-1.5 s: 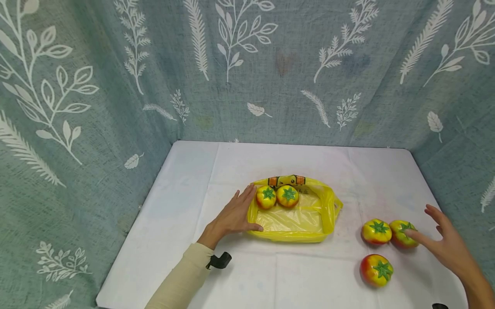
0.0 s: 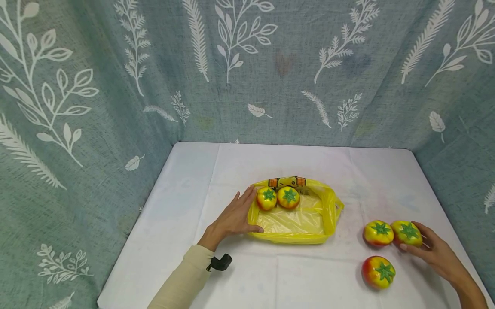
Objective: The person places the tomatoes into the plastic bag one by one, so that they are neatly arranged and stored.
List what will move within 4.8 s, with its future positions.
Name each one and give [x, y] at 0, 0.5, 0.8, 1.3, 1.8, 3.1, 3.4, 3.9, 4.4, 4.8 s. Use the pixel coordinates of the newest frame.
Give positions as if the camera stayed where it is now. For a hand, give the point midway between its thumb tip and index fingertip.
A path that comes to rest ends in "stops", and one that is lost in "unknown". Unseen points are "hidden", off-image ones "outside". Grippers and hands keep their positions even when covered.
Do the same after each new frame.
yellow-red tomato: [406, 235] [406, 234] [408, 232] [411, 227] [413, 220] [389, 199] [376, 194] [355, 188] [338, 186] [325, 188]
right hand: [397, 229] [397, 228] [400, 228] [403, 221] [405, 217] [377, 197] [364, 192] [344, 186] [326, 184] [313, 187]

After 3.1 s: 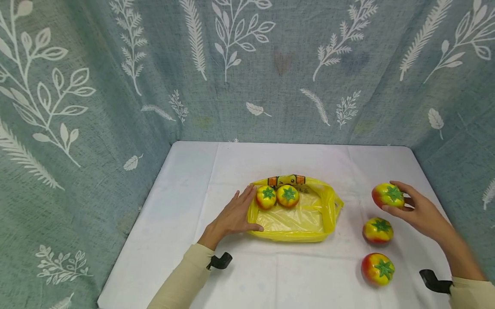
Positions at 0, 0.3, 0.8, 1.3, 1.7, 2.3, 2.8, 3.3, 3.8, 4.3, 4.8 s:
yellow-red tomato: [387, 197] [375, 192] [354, 186] [337, 184] [324, 186] [315, 191] [314, 194] stops
right hand: [376, 195] [363, 190] [343, 184] [325, 183] [312, 185] [303, 190] [302, 193] stops

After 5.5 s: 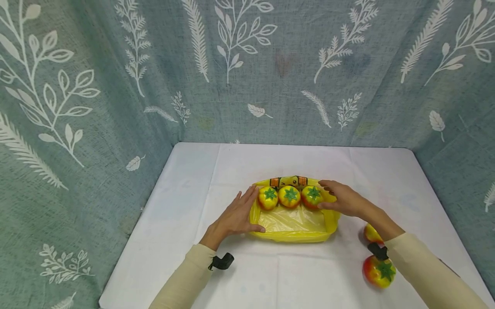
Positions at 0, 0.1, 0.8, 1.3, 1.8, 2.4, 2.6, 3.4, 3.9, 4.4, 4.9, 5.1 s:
right hand: [309, 194] [310, 194] [319, 199] [326, 205] [334, 214] [342, 229] [344, 232] [354, 245] [357, 254] [361, 264] stops

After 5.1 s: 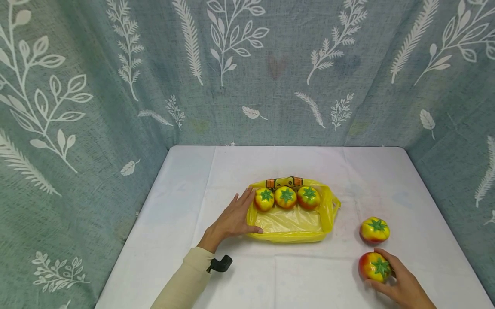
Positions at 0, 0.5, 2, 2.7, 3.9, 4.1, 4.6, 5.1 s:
yellow-red tomato: [375, 269] [378, 264] [367, 229] [348, 214] [319, 198] [312, 197] [299, 195] [285, 194]
right hand: [358, 264] [361, 260] [351, 226] [334, 211] [306, 197] [300, 195] [285, 194] [271, 193]

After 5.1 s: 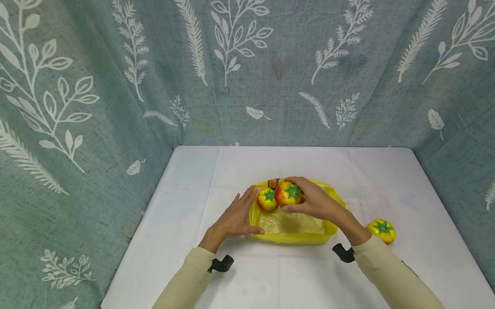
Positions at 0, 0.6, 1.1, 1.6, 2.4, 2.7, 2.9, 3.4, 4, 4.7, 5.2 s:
yellow-red tomato: [288, 195] [272, 202] [269, 210] [268, 213] [266, 220] stops
right hand: [274, 193] [260, 201] [256, 209] [254, 212] [254, 218] [253, 221] [253, 221] [254, 221] [262, 216] [277, 210] [299, 215]

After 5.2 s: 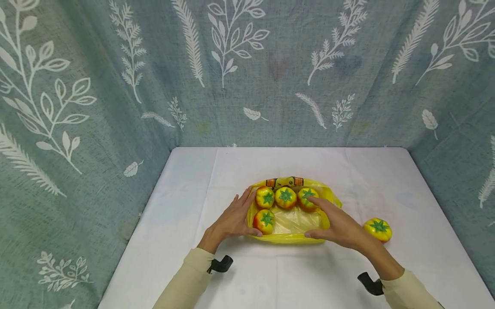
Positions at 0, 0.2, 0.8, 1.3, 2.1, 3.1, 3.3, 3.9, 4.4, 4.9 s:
right hand: [297, 215] [310, 221] [332, 238] [342, 247] [357, 253] [377, 231] [374, 229] [363, 224] [361, 225] [365, 218]

